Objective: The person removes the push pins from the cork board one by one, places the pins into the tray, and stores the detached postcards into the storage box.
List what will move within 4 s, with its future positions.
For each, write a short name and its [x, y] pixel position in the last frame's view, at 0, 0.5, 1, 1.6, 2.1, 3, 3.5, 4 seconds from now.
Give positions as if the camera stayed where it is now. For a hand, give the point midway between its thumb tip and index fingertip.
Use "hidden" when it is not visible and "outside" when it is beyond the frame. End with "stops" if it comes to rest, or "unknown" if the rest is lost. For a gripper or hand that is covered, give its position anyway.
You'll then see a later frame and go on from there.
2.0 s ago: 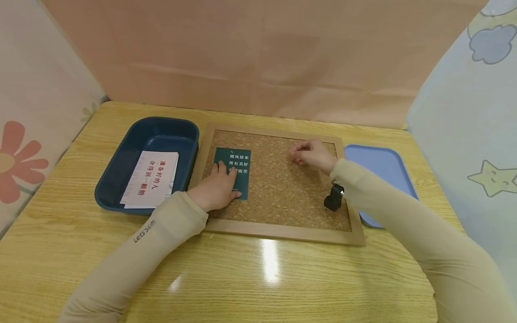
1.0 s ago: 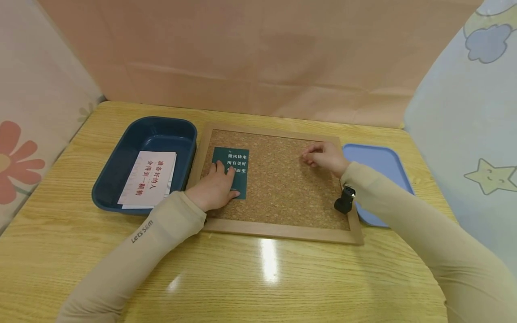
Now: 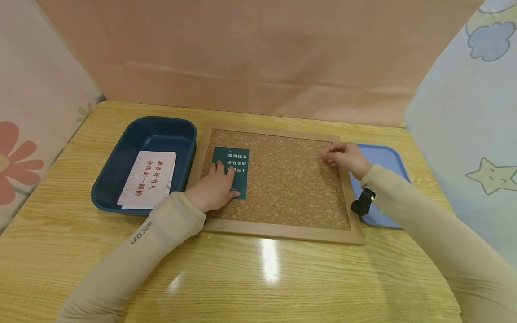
small metal push pin: [322, 153] [334, 155] [344, 157] [353, 160] [353, 163] [353, 164] [353, 164] hidden
right hand: [328, 154] [341, 154] [351, 156] [359, 158] [360, 161] [359, 154] [347, 151] [330, 149]

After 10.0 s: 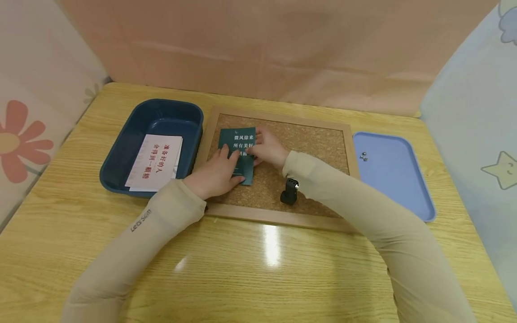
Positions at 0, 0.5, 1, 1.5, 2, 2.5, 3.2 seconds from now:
dark green postcard with white text: [237, 154] [238, 151] [240, 149] [239, 149] [238, 148] [236, 145] [229, 141]
left hand: [244, 164] [232, 158] [214, 150] [189, 146] [163, 145] [146, 146] [123, 148]
right hand: [250, 141] [253, 138] [256, 136] [255, 134] [253, 133] [252, 130] [245, 126]

